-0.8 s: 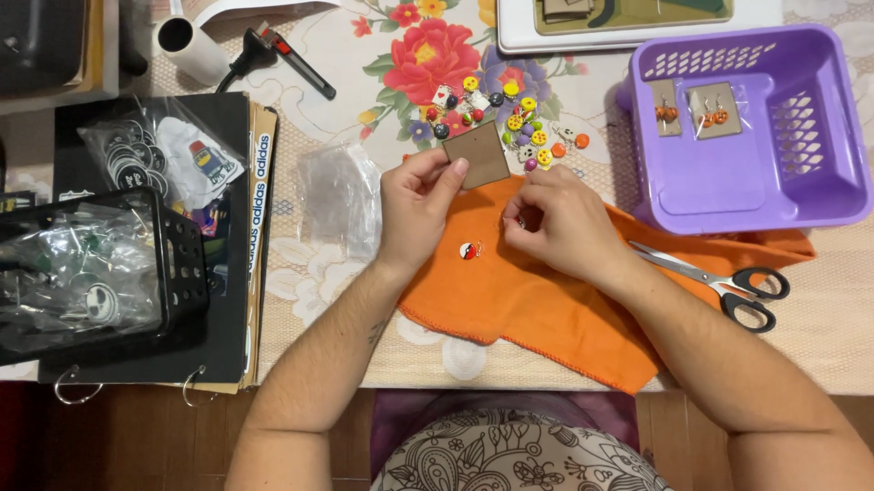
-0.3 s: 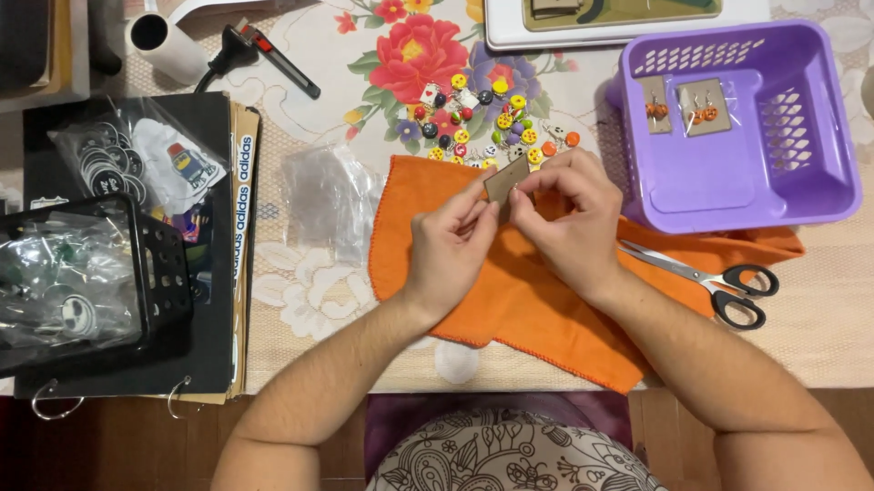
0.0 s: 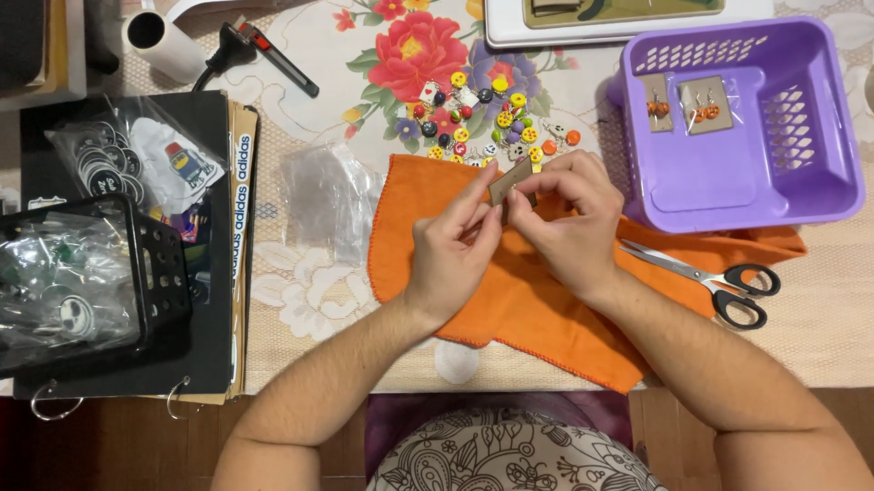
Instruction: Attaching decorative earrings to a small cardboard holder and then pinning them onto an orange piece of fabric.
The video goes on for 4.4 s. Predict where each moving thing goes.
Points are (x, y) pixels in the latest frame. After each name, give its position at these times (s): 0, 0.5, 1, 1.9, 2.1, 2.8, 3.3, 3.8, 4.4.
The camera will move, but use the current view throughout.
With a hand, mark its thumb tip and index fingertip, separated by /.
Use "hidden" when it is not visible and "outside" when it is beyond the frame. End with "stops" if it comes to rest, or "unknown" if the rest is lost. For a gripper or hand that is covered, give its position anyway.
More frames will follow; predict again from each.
small brown cardboard earring card: (509, 181) (512, 184) (488, 175) (483, 170) (484, 170) (498, 198) (511, 238) stops
red and white round earring: hidden hidden (521, 194) (530, 173) (531, 174) (518, 203) (500, 213) (489, 213) (488, 215)
left hand: (490, 213)/(489, 167) (496, 217)/(497, 174) (468, 196)/(465, 154) (464, 190)/(460, 152) (463, 192)/(461, 152) (480, 204)/(480, 160) (426, 176)/(415, 167) (464, 181)/(482, 180) (479, 196)/(481, 186)
right hand: (512, 188)/(519, 187) (517, 185)/(524, 185) (519, 187)/(528, 190) (530, 175)/(535, 155) (530, 176)/(543, 147) (512, 199)/(548, 170) (498, 218)/(523, 194) (490, 217)/(515, 205) (491, 221)/(506, 216)

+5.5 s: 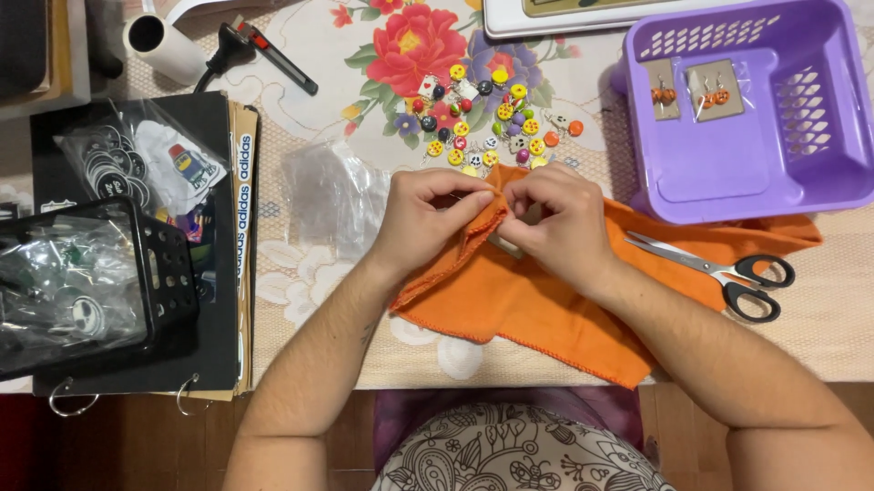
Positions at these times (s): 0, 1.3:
left hand: (488, 195)/(494, 188) (397, 135)/(405, 119)
right hand: (500, 207)/(507, 211) (527, 197)/(532, 208)

